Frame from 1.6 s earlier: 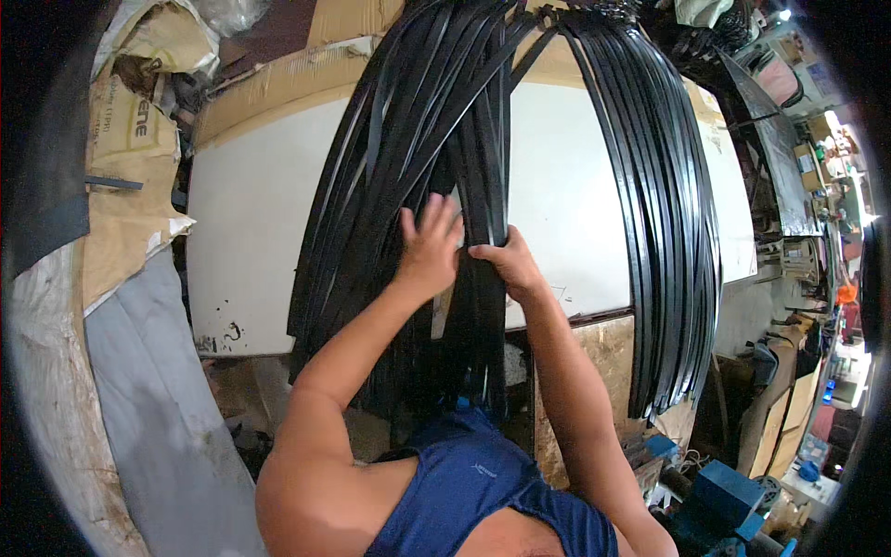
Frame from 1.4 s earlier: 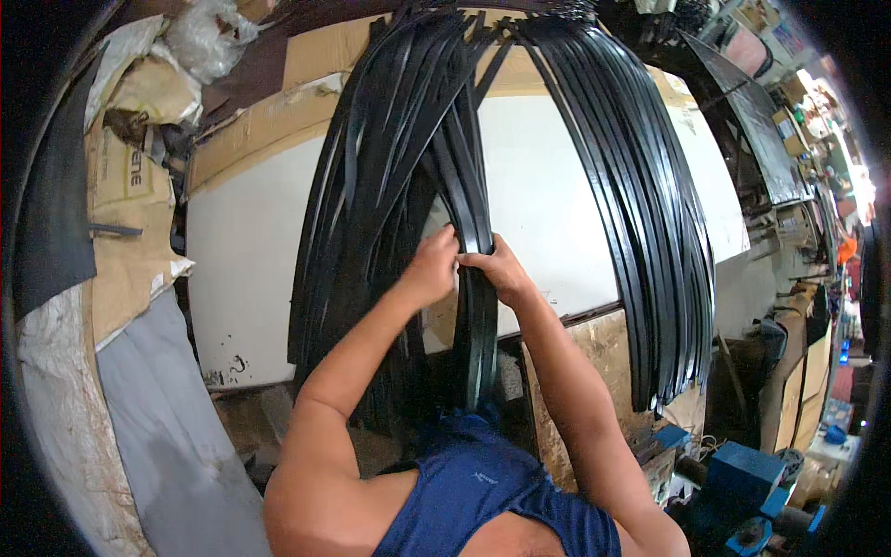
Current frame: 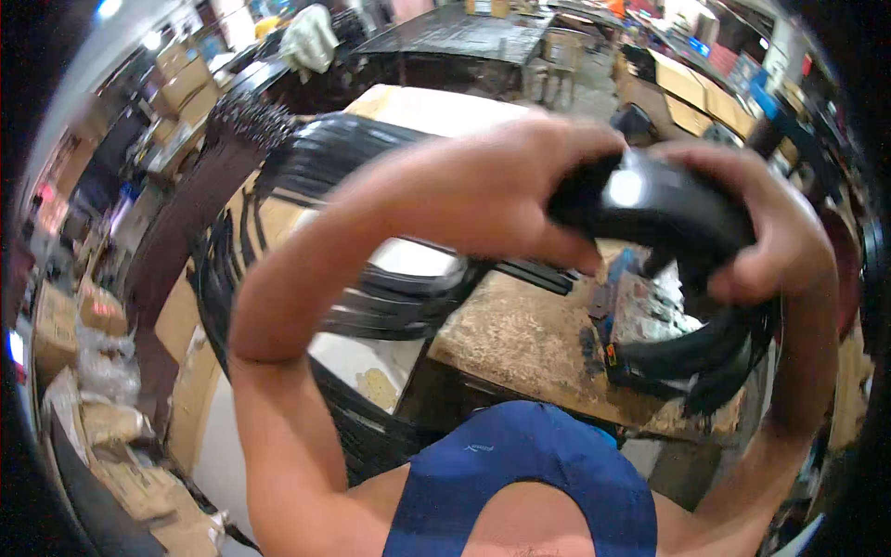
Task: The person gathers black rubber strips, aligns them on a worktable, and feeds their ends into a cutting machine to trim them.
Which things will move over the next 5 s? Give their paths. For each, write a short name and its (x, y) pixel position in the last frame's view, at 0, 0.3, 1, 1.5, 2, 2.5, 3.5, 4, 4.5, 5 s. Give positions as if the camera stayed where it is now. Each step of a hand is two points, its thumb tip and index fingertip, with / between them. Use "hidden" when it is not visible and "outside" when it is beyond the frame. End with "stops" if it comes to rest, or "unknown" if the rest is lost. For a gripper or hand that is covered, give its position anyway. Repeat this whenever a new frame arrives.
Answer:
bundle of black rubber strips: (633, 195) (685, 206) (721, 217) (703, 237) (697, 275) (708, 249) (626, 184) (618, 136) (656, 184) (669, 16)
left hand: (578, 284)/(621, 162) (603, 108)/(638, 68) (655, 274)/(675, 184) (653, 242)/(665, 204) (642, 316)/(670, 244) (662, 252)/(678, 213) (688, 252)/(699, 207) (690, 208)/(700, 164) (606, 266)/(623, 214) (594, 67)/(586, 16)
right hand: (718, 294)/(663, 165) (751, 280)/(699, 183) (779, 318)/(731, 193) (765, 335)/(723, 224) (754, 345)/(720, 255) (739, 347)/(714, 276) (767, 284)/(780, 214) (755, 297)/(748, 220) (817, 308)/(822, 233) unknown

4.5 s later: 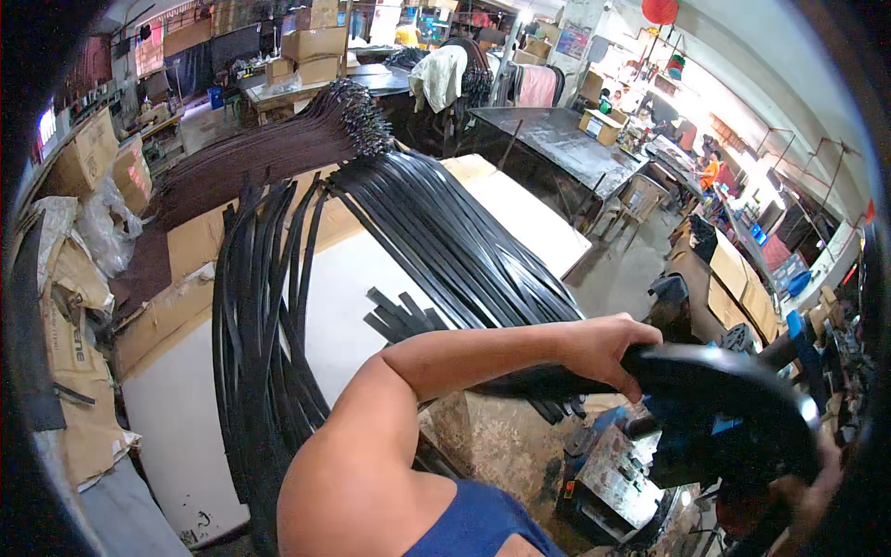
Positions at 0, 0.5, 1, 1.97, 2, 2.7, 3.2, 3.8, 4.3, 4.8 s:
bundle of black rubber strips: (689, 370) (761, 253) (725, 113) (515, 428) (515, 428) (568, 447) (585, 457) (598, 471) stops
black rubber strip: hidden hidden hidden hidden hidden hidden hidden hidden (569, 449) (569, 426)
left hand: (618, 416)/(648, 380) (692, 267)/(707, 225) outside (456, 382)/(457, 378) (456, 380)/(456, 377) (541, 456)/(571, 430) (559, 464)/(571, 450) (578, 477)/(600, 442) (620, 482)/(624, 465) (615, 461)/(625, 451)

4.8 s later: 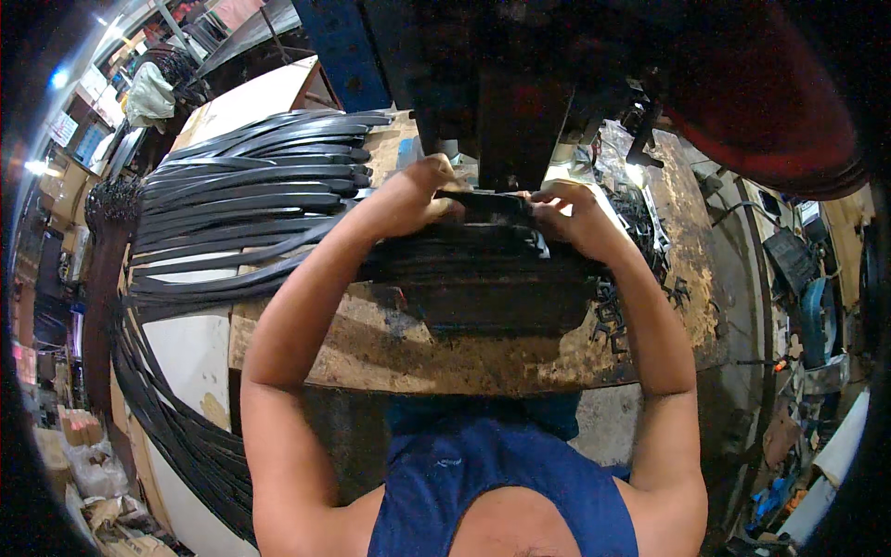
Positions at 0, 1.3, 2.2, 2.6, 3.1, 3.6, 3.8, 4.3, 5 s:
black rubber strip: (327, 230) (329, 208) (325, 210) (321, 211) hidden hidden hidden hidden hidden
black rubber strip: hidden hidden hidden hidden (319, 244) (318, 220) (322, 212) (318, 211) (315, 209)
left hand: (458, 209)/(465, 184) (454, 205)/(460, 193) (458, 205)/(463, 192) (454, 202)/(461, 192) (450, 230)/(459, 202) (451, 205)/(461, 188) (445, 202)/(455, 188) (453, 201)/(460, 191) (456, 206)/(459, 192)
right hand: (538, 218)/(535, 204) (628, 241)/(616, 223) (657, 156)/(618, 161) (608, 195)/(586, 207) (541, 212)/(525, 202) (587, 211)/(587, 203) (565, 218)/(554, 203) (548, 215)/(533, 203) (668, 155)/(620, 148)

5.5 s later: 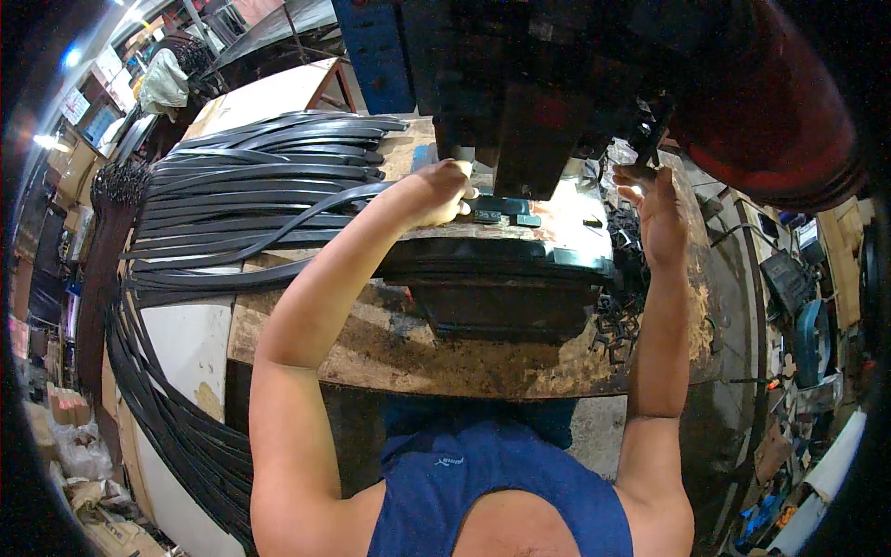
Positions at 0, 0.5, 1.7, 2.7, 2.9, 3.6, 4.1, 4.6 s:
black rubber strip: hidden hidden (322, 220) (324, 207) (327, 206) (274, 224) hidden hidden
left hand: (469, 213)/(472, 200) (470, 213)/(473, 201) (468, 207)/(471, 200) (468, 211)/(470, 196) (469, 212)/(470, 197) (380, 179)/(378, 168) (466, 215)/(474, 193) (457, 212)/(471, 195)
right hand: (670, 171)/(626, 167) (661, 170)/(622, 169) (543, 222)/(537, 212) (656, 185)/(614, 185) (663, 170)/(620, 174) (587, 269)/(580, 244) (535, 223)/(531, 206) (580, 221)/(572, 215)

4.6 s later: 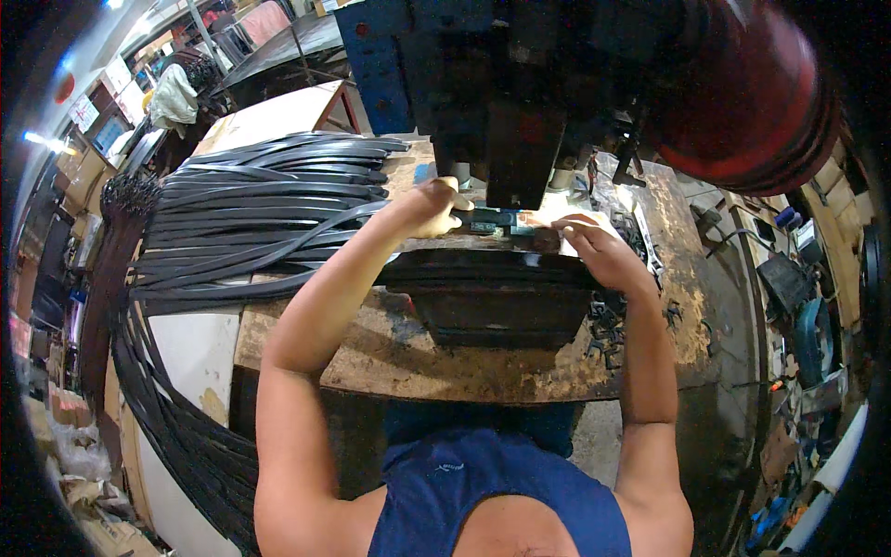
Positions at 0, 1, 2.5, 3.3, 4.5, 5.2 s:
black rubber strip: hidden hidden (333, 221) (330, 225) (334, 223) (292, 228)
left hand: (457, 226)/(470, 210) (464, 226)/(471, 209) (461, 225)/(472, 213) (464, 223)/(469, 213) (466, 225)/(470, 211) (395, 209)/(399, 196)
right hand: (571, 230)/(564, 226) (646, 176)/(612, 181) (605, 215)/(602, 216) (551, 237)/(544, 222) (646, 177)/(609, 182) (553, 242)/(547, 232)

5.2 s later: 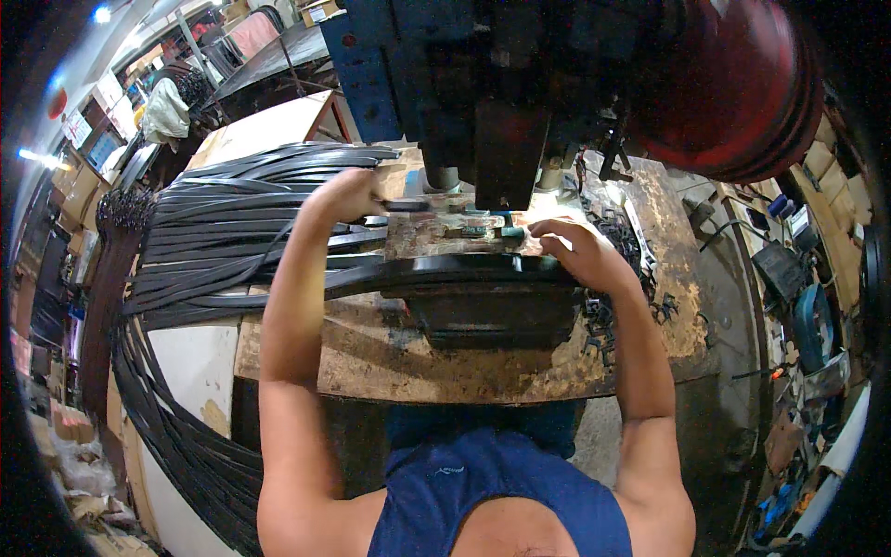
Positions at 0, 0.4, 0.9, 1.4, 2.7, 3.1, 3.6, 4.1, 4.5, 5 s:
black rubber strip: hidden (326, 279) (327, 243) (326, 245) (285, 203) (322, 223) stops
black rubber strip: hidden hidden hidden hidden hidden (344, 278) (309, 257) (326, 240) stops
left hand: (385, 217)/(389, 203) (458, 274)/(461, 247) (452, 230)/(459, 216) (455, 230)/(458, 217) (420, 219)/(424, 197) (511, 269)/(511, 252) (426, 229)/(444, 214) (452, 227)/(456, 216) stops
right hand: (541, 241)/(535, 231) (574, 232)/(578, 227) (576, 234)/(579, 230) (636, 187)/(603, 192) (535, 243)/(526, 228) (592, 247)/(596, 234) (533, 241)/(525, 223) (522, 245)/(518, 231) (621, 196)/(592, 197) (633, 175)/(594, 178)

